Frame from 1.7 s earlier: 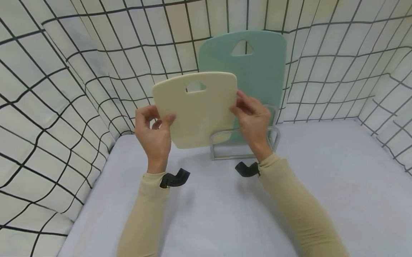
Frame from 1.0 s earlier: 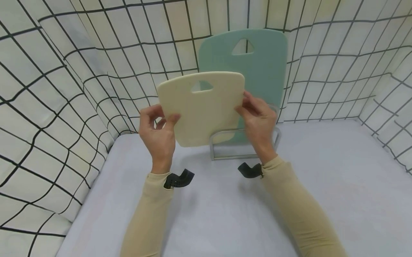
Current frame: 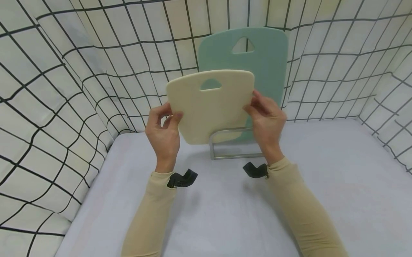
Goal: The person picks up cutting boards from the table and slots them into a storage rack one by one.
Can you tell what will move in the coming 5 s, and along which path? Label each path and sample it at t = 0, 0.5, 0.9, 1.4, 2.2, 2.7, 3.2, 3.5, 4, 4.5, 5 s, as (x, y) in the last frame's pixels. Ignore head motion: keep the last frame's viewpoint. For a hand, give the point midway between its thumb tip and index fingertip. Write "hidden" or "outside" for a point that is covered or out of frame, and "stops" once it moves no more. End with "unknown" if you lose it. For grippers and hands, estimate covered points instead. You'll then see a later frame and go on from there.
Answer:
cream cutting board: (211, 107) (214, 107) (217, 108) (221, 108) (227, 109) (230, 109) (232, 109) (234, 109) (238, 109) (240, 110) (243, 110)
left hand: (170, 109) (173, 109) (175, 109) (180, 109) (185, 110) (187, 110) (190, 110) (192, 110) (196, 110) (197, 110) (200, 109)
right hand: (240, 99) (243, 99) (245, 99) (250, 100) (256, 100) (257, 100) (260, 99) (262, 100) (267, 100) (268, 101) (270, 101)

